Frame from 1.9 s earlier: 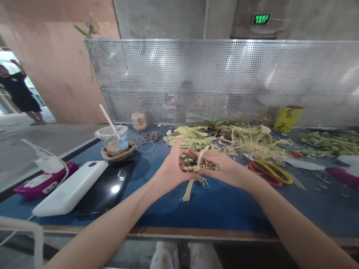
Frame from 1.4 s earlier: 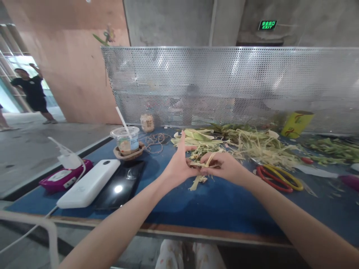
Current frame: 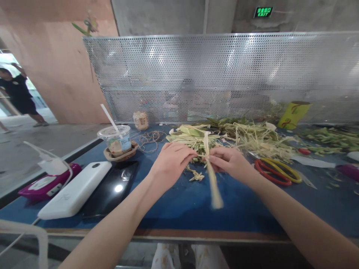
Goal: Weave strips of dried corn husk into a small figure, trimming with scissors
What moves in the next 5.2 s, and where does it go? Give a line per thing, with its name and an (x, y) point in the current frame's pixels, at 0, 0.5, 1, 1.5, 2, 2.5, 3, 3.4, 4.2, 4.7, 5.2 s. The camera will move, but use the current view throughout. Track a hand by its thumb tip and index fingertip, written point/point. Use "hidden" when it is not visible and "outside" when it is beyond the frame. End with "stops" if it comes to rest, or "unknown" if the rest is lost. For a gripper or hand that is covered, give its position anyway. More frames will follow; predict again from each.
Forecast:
knotted corn husk strips: (208, 159) (200, 165) (203, 166) (207, 171) (210, 168) (208, 172) (210, 164) (210, 155) (208, 153) (203, 162) (206, 159)
left hand: (191, 156)/(195, 157) (209, 169)/(206, 167) (210, 169)/(208, 174) (216, 174)/(211, 180) (213, 171)/(214, 177) (212, 182)/(204, 151) (207, 167)/(193, 142) (206, 162)/(188, 140) (198, 159)/(204, 151) (205, 153)/(207, 148) (205, 154)/(205, 146)
right hand: (207, 158)/(207, 164) (206, 159)/(205, 150) (213, 160)/(209, 149) (215, 164)/(209, 162) (214, 158)/(215, 161) (209, 170)/(205, 166) (209, 172)/(200, 165) (207, 157)/(206, 157) (210, 148)/(209, 151) (201, 161)/(201, 167) (204, 160)/(205, 163)

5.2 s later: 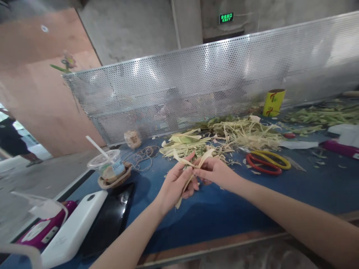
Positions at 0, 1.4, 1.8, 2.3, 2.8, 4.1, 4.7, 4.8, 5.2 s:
knotted corn husk strips: (195, 169) (188, 165) (189, 166) (190, 166) (187, 167) (197, 169) (192, 172) (192, 172) (196, 171)
left hand: (192, 165)/(193, 155) (193, 164)/(194, 163) (193, 166)/(188, 159) (194, 167)/(188, 163) (191, 168)/(188, 168) (202, 170)/(200, 175) (198, 172)/(193, 180) (200, 175)/(194, 181) (198, 175)/(195, 183)
right hand: (191, 171)/(196, 172) (198, 180)/(186, 178) (197, 175)/(193, 177) (198, 165)/(208, 161) (200, 170)/(191, 166) (198, 164)/(201, 169) (199, 175)/(192, 177) (198, 175)/(194, 176) (196, 173)/(196, 167)

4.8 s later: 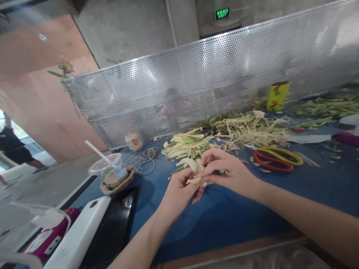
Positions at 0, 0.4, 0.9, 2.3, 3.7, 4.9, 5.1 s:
knotted corn husk strips: (198, 174) (201, 173) (206, 177) (203, 181) (204, 178) (207, 174) (205, 172)
left hand: (207, 176)/(200, 184) (204, 176)/(202, 185) (204, 174)/(207, 192) (201, 170)/(203, 190) (211, 190)/(203, 175) (198, 176)/(195, 190) (191, 169)/(188, 184)
right hand: (204, 176)/(200, 178) (202, 174)/(202, 168) (204, 173)/(199, 167) (207, 181)/(205, 184) (206, 191)/(197, 173) (203, 185)/(201, 180) (202, 179)/(208, 183)

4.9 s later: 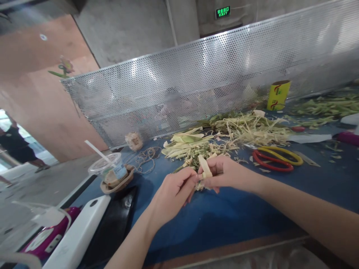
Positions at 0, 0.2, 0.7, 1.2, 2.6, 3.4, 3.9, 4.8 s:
knotted corn husk strips: (205, 174) (203, 172) (201, 172) (200, 171) (195, 170) (203, 174) (203, 163) (202, 164)
left hand: (196, 176)/(194, 189) (189, 168)/(186, 183) (199, 169)/(197, 160) (197, 166)/(198, 159) (198, 166)/(200, 175) (207, 177)/(186, 155) (209, 178)/(189, 157) (188, 165)/(186, 180)
right hand: (201, 185)/(200, 180) (200, 179)/(206, 182) (201, 163)/(194, 173) (199, 165)/(191, 164) (204, 172)/(215, 175) (204, 183)/(202, 179) (202, 164)/(200, 167) (203, 164)/(204, 172)

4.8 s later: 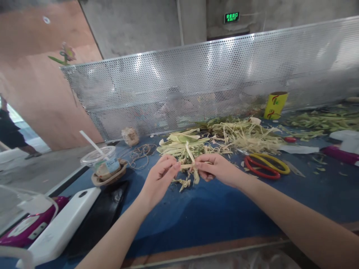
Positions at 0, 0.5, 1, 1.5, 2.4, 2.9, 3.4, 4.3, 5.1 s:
knotted corn husk strips: (194, 165) (195, 166) (193, 164) (194, 168) (180, 162) (180, 165) (185, 172) (179, 168) (179, 169)
left hand: (179, 164)/(176, 179) (195, 175)/(186, 159) (195, 177)/(188, 162) (198, 173)/(191, 163) (186, 176)/(189, 160) (186, 168)/(189, 162) (192, 173)/(195, 172) (186, 169)/(182, 165) (184, 168)/(184, 167)
right hand: (194, 165)/(195, 172) (190, 171)/(190, 169) (192, 163)/(191, 165) (193, 165)/(187, 159) (183, 165)/(183, 160) (191, 167)/(186, 157) (195, 161)/(192, 163) (187, 174)/(186, 167) (188, 180)/(193, 191)

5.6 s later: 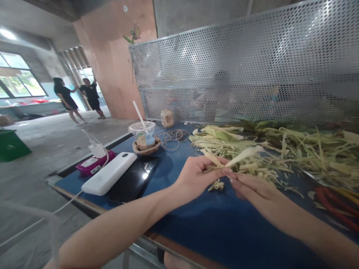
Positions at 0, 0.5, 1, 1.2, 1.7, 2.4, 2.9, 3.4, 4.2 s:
knotted corn husk strips: (223, 167) (223, 164) (223, 170) (222, 170) (228, 180) (228, 175) (226, 185) (227, 183) (227, 176)
left hand: (232, 170)/(232, 166) (226, 160)/(226, 164) (219, 154)/(226, 149) (216, 151)/(221, 145) (239, 183)/(242, 180) (233, 179)/(235, 175) (231, 190)/(232, 182) (233, 183)/(229, 183) (236, 185)/(233, 184)
right hand: (229, 181)/(236, 198) (230, 177)/(245, 197) (229, 182)/(219, 161) (234, 175)/(217, 170) (230, 183)/(226, 188) (230, 176)/(233, 184) (231, 186)/(236, 197) (229, 185)/(229, 189) (225, 186)/(224, 162)

